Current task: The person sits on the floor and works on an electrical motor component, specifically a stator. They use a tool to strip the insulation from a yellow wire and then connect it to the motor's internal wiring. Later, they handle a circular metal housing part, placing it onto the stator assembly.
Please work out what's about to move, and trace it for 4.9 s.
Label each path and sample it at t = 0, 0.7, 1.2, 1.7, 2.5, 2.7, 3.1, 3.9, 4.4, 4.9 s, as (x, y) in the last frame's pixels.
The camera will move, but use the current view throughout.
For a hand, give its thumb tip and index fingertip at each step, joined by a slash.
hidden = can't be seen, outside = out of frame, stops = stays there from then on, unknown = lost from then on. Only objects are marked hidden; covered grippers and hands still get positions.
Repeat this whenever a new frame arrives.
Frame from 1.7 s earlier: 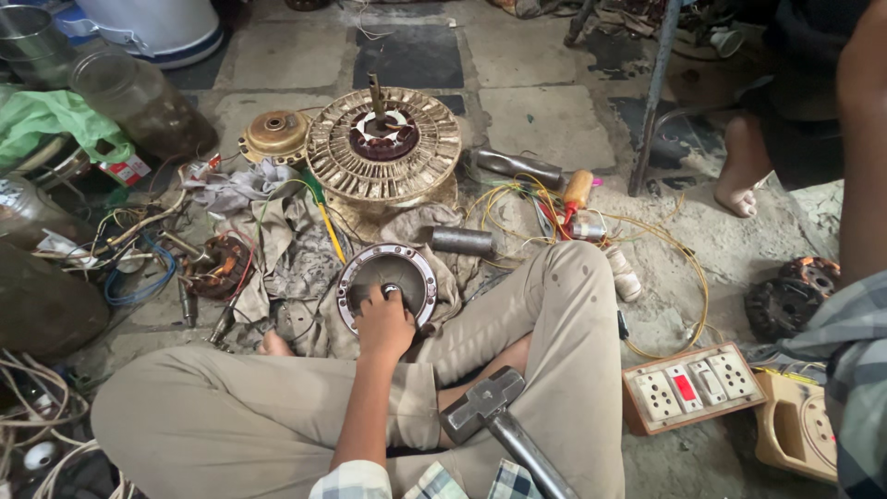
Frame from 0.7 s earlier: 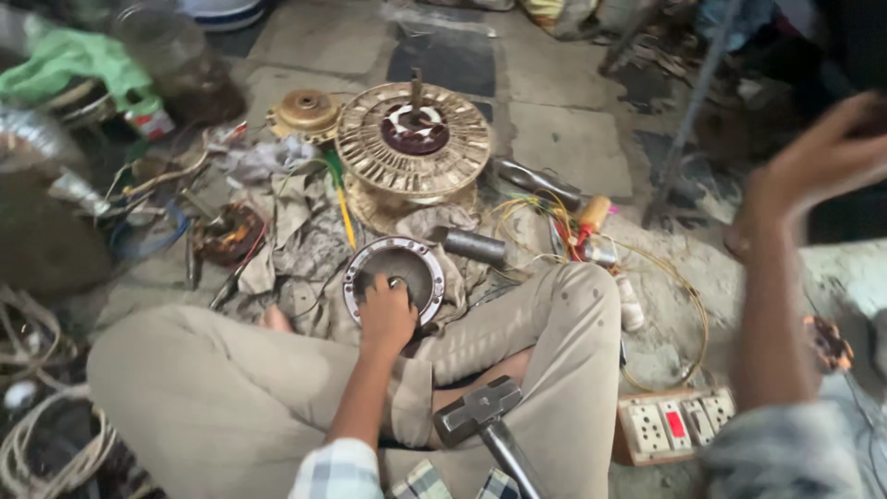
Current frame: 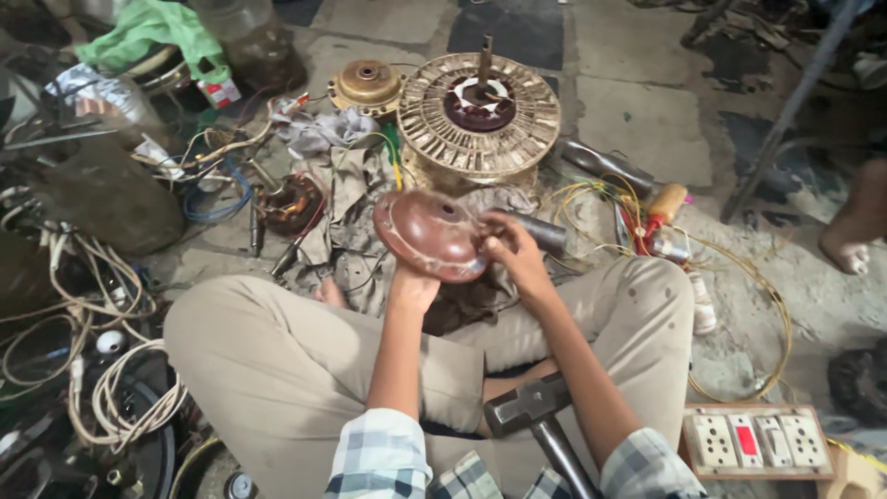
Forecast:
reddish-brown round metal motor cover: (432, 236) (429, 224) (453, 225) (455, 232) (455, 231) (452, 232) stops
left hand: (425, 234)/(432, 221) (403, 226)/(427, 215) (388, 223)/(411, 208) (385, 230)/(411, 218) (387, 227)/(410, 215) (384, 229)/(410, 217) (382, 229)/(407, 215) (386, 228)/(406, 219) stops
right hand: (487, 242)/(485, 217) (476, 272)/(470, 240) (495, 254)/(494, 226) (506, 239)/(517, 217) (504, 245)/(512, 231) (503, 246)/(514, 225) (493, 258)/(504, 249) (496, 264)/(505, 254) stops

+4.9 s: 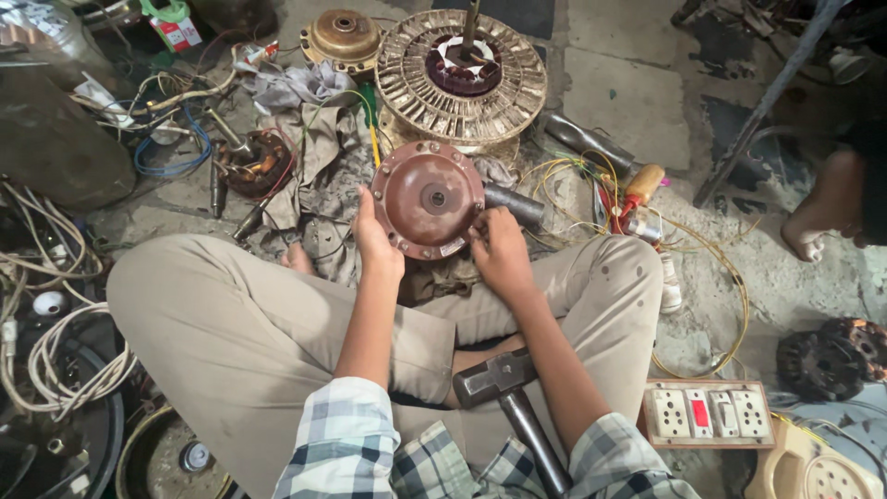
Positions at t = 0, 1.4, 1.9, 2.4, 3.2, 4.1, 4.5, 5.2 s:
reddish-brown round metal motor cover: (428, 200) (475, 230) (472, 225) (477, 230) (475, 233) (482, 235) (484, 237) (493, 253)
left hand: (361, 190)/(383, 182) (440, 205)/(444, 226) (434, 205)/(438, 233) (445, 207)/(443, 235) (444, 211)/(447, 235) (457, 210)/(461, 231) (458, 212)/(470, 231) (452, 210)/(470, 237)
right hand: (474, 234)/(481, 224) (512, 208)/(519, 208) (506, 207)/(511, 215) (508, 209)/(516, 206) (489, 217)/(499, 210) (486, 238)/(496, 231) (493, 235)/(501, 234) (527, 245)/(535, 236)

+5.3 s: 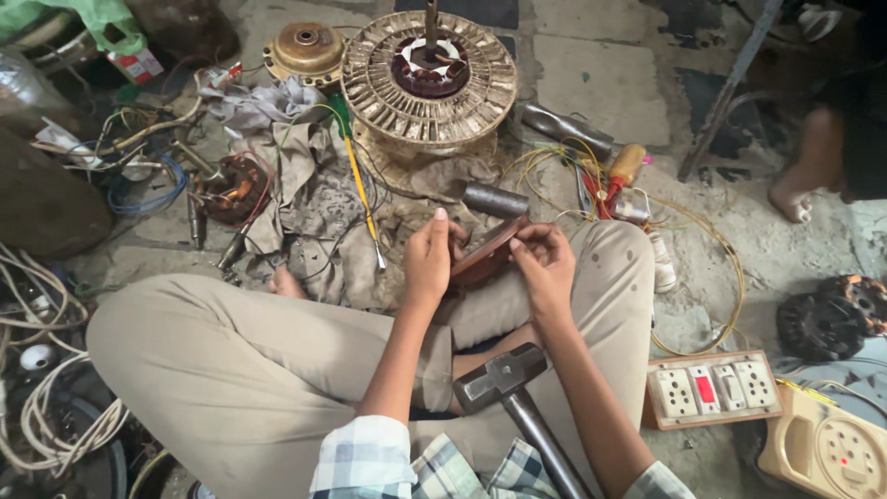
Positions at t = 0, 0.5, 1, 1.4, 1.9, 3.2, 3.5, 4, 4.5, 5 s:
reddish-brown round metal motor cover: (486, 252) (487, 252) (435, 227) (418, 219) (413, 217) (427, 219) (446, 205) (451, 216) (451, 219) (438, 229)
left hand: (440, 213)/(462, 237) (435, 210)/(458, 236) (374, 213)/(402, 231) (343, 234)/(366, 220) (346, 239)/(366, 217) (403, 230)/(410, 225) (419, 228)/(426, 226) (410, 226)/(420, 224) (376, 224)/(394, 216) (370, 236)/(387, 228)
right hand: (515, 241)/(523, 232) (537, 235)/(533, 231) (539, 229)/(536, 218) (525, 233)/(525, 219) (487, 253)/(488, 241) (464, 265)/(465, 252) (473, 258)/(479, 253) (501, 239)/(494, 247) (525, 226)/(521, 214) (504, 237)/(502, 224)

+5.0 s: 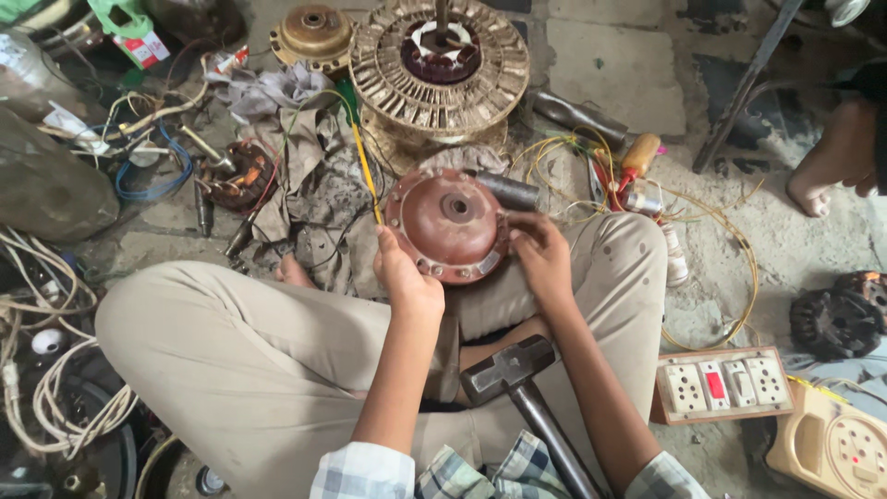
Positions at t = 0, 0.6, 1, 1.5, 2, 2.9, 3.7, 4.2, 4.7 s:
reddish-brown round metal motor cover: (446, 225) (431, 228) (429, 242) (434, 245) (433, 244) (432, 243) (437, 224) (426, 220) (425, 219)
left hand: (378, 230)/(395, 223) (366, 227)/(383, 217) (364, 237)/(381, 224) (372, 245)/(390, 233) (369, 243)/(388, 229) (368, 242)/(388, 229) (473, 255)/(459, 250) (435, 270)/(439, 251) (442, 269)/(446, 246)
right hand: (513, 234)/(511, 220) (487, 248)/(494, 241) (488, 255)/(486, 246) (487, 263)/(489, 253) (481, 262)/(494, 241) (484, 264)/(490, 236) (511, 239)/(519, 217) (507, 235)/(512, 222) (509, 235)/(513, 223)

